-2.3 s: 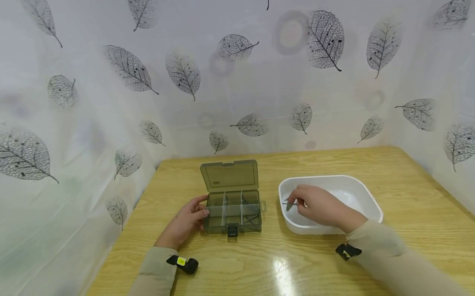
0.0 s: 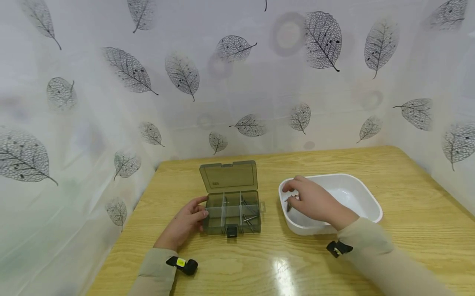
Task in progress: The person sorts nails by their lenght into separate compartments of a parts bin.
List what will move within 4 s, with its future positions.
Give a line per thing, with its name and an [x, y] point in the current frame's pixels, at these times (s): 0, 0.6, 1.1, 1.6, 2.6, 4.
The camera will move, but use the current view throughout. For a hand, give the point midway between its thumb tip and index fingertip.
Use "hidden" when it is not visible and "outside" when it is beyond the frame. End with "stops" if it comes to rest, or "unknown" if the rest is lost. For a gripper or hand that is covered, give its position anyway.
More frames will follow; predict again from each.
short steel nail: [300, 196] [300, 196] [300, 197] [306, 202] [299, 201] [245, 198]
right hand: [286, 195] [304, 199] [302, 201] [308, 206] [302, 202] [245, 198]

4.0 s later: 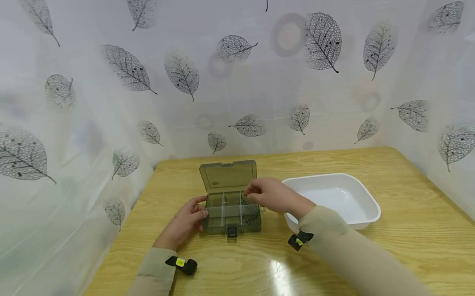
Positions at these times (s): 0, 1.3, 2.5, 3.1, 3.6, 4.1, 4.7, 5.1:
steel nail: hidden hidden [297, 201] [304, 209] [302, 201] [283, 200] [243, 207] [228, 211]
right hand: [245, 197] [250, 194] [300, 203] [305, 211] [300, 200] [281, 201] [243, 208] [229, 211]

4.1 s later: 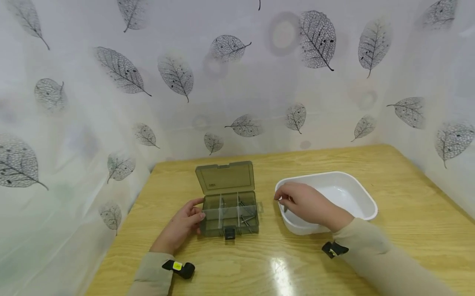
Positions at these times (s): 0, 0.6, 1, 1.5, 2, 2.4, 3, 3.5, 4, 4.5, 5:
steel nail: [281, 200] [239, 208] [225, 213] [228, 217] [231, 220] stops
steel nail: hidden hidden hidden hidden hidden hidden [287, 206] [294, 214] [293, 209] [285, 199] [259, 201]
right hand: [278, 201] [239, 209] [225, 212] [227, 210] [252, 204] [281, 196] [288, 208] [296, 213] [297, 208] [290, 197] [260, 202]

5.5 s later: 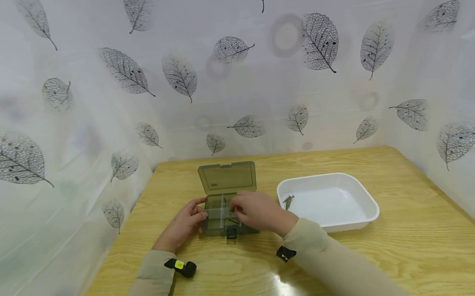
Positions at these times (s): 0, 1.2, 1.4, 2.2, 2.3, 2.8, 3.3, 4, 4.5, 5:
steel nail: hidden hidden hidden [289, 203] [291, 202] [298, 213] [295, 202] [268, 205] [237, 207] [214, 214]
right hand: [233, 212] [271, 200] [279, 198] [292, 206] [294, 206] [302, 211] [296, 204] [267, 205] [236, 209] [214, 215]

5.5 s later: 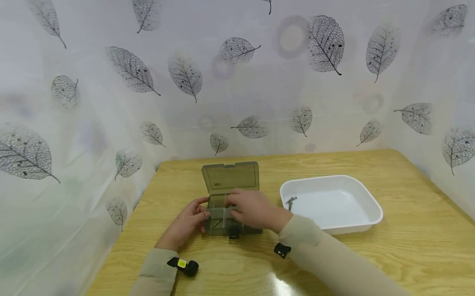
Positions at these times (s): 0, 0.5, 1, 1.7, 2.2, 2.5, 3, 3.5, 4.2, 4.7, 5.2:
steel nail: hidden hidden hidden [291, 206] [299, 213] [300, 213] [289, 202] [275, 197] [220, 213] hidden hidden
right hand: [227, 211] [259, 203] [283, 197] [294, 208] [300, 216] [302, 215] [296, 202] [275, 198] [220, 214] [217, 215] [260, 205]

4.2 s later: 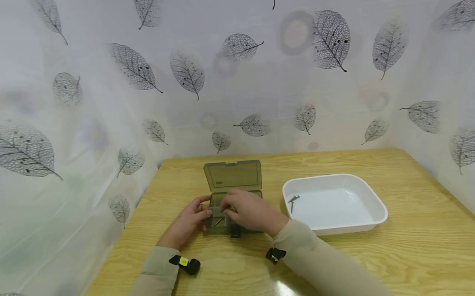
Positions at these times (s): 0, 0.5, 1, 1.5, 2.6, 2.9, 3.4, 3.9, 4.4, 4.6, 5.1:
short steel nail: [292, 200] [292, 200] [292, 200] [292, 200] [292, 200] [292, 200] [295, 203] [297, 198] [289, 197] [280, 199] [251, 201]
steel nail: [292, 208] [292, 208] [292, 208] [292, 208] [300, 215] [297, 213] [298, 216] [298, 216] [298, 216] [298, 216] hidden
short steel nail: [296, 197] [296, 197] [296, 197] [296, 197] [300, 204] [301, 207] [297, 209] [297, 209] [297, 209] hidden hidden
right hand: [222, 213] [219, 214] [262, 204] [295, 199] [300, 207] [302, 209] [303, 211] [301, 199] [289, 196] [280, 199] [251, 202]

